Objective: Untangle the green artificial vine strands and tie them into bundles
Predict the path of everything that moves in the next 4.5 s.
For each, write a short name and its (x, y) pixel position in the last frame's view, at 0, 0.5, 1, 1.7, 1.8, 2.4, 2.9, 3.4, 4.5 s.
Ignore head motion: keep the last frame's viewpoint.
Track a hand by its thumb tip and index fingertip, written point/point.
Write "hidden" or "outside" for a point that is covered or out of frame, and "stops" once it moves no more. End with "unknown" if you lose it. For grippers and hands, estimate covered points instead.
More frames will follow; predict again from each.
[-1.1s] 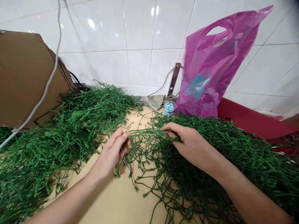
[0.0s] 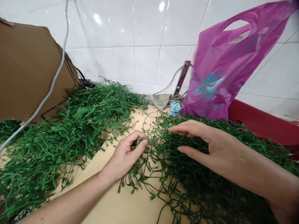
small bunch of green vine strands: (138, 161) (144, 164) (144, 167) (140, 165) (140, 164) (141, 166) (140, 164) (141, 170) (147, 188)
left hand: (147, 140)/(146, 146) (153, 151)/(151, 151) (148, 149)/(154, 147) (149, 146)/(150, 147) (148, 144)/(149, 145) (150, 146)/(147, 149) (147, 141)/(145, 146) (152, 147)/(150, 152) (162, 159)/(157, 165)
right hand: (175, 144)/(167, 131) (165, 147)/(162, 151) (163, 150)/(159, 149) (161, 147)/(156, 149) (162, 142)/(157, 149) (158, 145)/(156, 150) (164, 137)/(157, 133) (161, 145)/(160, 148) (200, 118)/(193, 123)

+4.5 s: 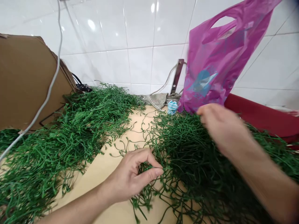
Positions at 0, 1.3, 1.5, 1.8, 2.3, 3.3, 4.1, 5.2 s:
small bunch of green vine strands: (146, 187) (143, 176) (142, 177) (140, 163) (141, 164) (134, 153) (142, 161) (142, 165)
left hand: (160, 157)/(155, 163) (160, 154)/(153, 157) (160, 160)/(155, 163) (150, 142)/(148, 143) (151, 144)/(149, 143) (138, 133)/(135, 136) (150, 139)/(147, 138) (151, 142)/(147, 145)
right hand: (196, 115)/(190, 120) (165, 154)/(159, 163) (175, 153)/(165, 163) (179, 137)/(167, 141) (153, 144)/(147, 134) (139, 174)/(143, 186) (154, 143)/(149, 145) (151, 145)/(150, 147)

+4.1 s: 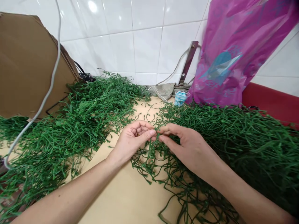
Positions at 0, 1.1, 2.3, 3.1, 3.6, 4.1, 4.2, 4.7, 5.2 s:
small bunch of green vine strands: (148, 152) (148, 156) (150, 154) (145, 156) (141, 146) (155, 150) (152, 145) (149, 145) (134, 139)
left hand: (157, 130)/(153, 129) (157, 133)/(153, 136) (159, 132)/(154, 134) (151, 123)/(145, 125) (141, 117)/(138, 113) (167, 158)/(154, 149) (159, 145)/(153, 146) (145, 127)/(149, 136) (127, 114)/(133, 125)
right hand: (161, 135)/(155, 136) (157, 137)/(156, 139) (160, 135)/(157, 135) (155, 136)/(159, 150) unknown

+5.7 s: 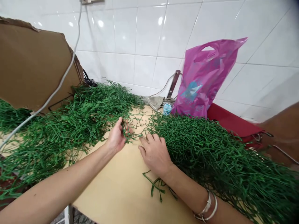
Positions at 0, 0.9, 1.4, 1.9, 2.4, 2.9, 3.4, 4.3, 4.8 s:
small bunch of green vine strands: (127, 132) (129, 136) (139, 138) (141, 134) (140, 137) stops
left hand: (122, 118)/(127, 123) (129, 120)/(132, 125) (137, 123)/(141, 129) (140, 125)/(143, 129) (140, 125)/(143, 132) (140, 123)/(141, 133) stops
right hand: (139, 146)/(140, 139) (149, 157)/(143, 145) (173, 104)/(173, 105) (166, 105)/(167, 102) (164, 109)/(165, 108) (165, 106)/(166, 104) unknown

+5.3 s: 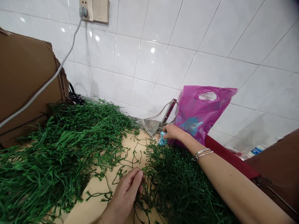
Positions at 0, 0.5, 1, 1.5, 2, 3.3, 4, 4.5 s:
right hand: (162, 136)/(162, 133) (162, 131)/(162, 127) (163, 135)/(163, 131) (163, 134)/(163, 129) (161, 133)/(161, 130) (158, 131)/(159, 128) (162, 137)/(162, 132) unknown

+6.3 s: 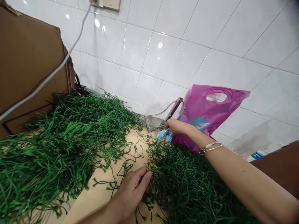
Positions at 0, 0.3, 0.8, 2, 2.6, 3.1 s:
small bunch of green vine strands: (148, 194) (148, 195) (148, 196) (149, 200) stops
blue and white patterned cloth: (164, 135) (161, 134) (166, 132) (161, 137) (159, 139) (161, 137)
right hand: (162, 129)/(162, 127) (160, 132)/(161, 129) (161, 128)/(162, 126) (159, 131)/(158, 127) (156, 138)/(156, 135) (159, 138)/(159, 136)

